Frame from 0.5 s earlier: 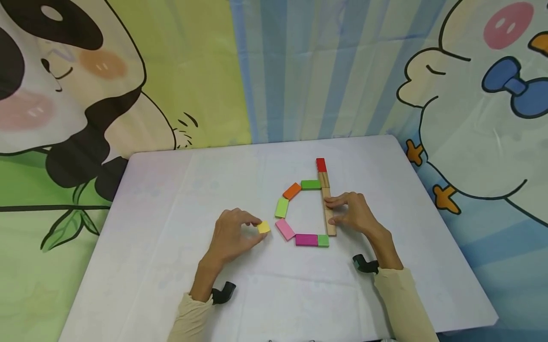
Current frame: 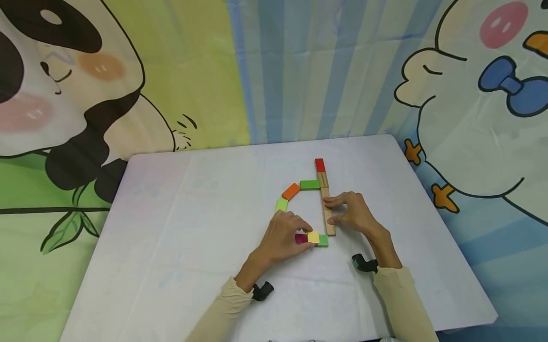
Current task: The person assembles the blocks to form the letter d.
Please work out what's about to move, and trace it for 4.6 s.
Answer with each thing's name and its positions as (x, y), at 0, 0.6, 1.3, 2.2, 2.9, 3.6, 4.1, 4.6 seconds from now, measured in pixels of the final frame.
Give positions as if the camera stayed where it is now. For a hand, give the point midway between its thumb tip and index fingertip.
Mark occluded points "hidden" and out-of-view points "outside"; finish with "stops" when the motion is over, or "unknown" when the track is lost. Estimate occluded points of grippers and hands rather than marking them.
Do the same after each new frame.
small yellow cube block: (313, 237) (332, 248) (335, 246) (336, 242) stops
left hand: (311, 239) (331, 249) (336, 248) (335, 247) (333, 245) (300, 231) (303, 237) (310, 239)

